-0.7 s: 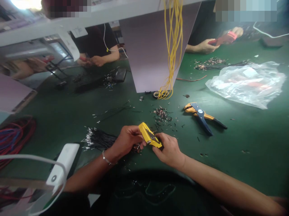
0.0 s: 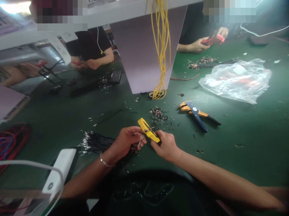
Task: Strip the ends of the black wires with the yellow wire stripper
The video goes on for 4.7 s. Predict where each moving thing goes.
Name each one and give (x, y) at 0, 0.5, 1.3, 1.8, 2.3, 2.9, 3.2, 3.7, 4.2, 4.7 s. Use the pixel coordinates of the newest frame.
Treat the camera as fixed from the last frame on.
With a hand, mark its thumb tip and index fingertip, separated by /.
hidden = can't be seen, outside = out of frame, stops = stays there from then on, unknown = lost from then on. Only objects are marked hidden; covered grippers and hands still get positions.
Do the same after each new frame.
yellow wire stripper: (149, 131) (151, 129) (153, 131) (153, 135) (154, 136) (154, 136) (154, 137) (154, 136) (154, 136) (152, 134)
short black wire: (142, 134) (143, 135) (132, 125) (134, 128) stops
left hand: (146, 137)/(146, 134) (146, 137)/(146, 135) (132, 125)/(133, 127) (135, 129)/(135, 132) (137, 131)/(136, 134) (136, 132)/(136, 133) (136, 132)/(136, 133) (136, 131)/(136, 132) stops
right hand: (153, 139)/(154, 138) (153, 135)/(154, 137) (152, 147)/(148, 142) (152, 153)/(147, 147) (151, 153)/(149, 149) (150, 151)/(152, 150) (150, 150)/(152, 150) (152, 151)/(152, 150) stops

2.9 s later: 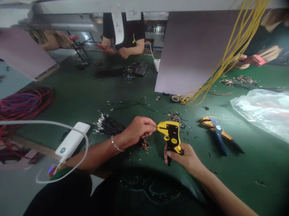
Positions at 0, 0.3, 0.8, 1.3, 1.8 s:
yellow wire stripper: (173, 139) (172, 139) (171, 139) (170, 138) (168, 136)

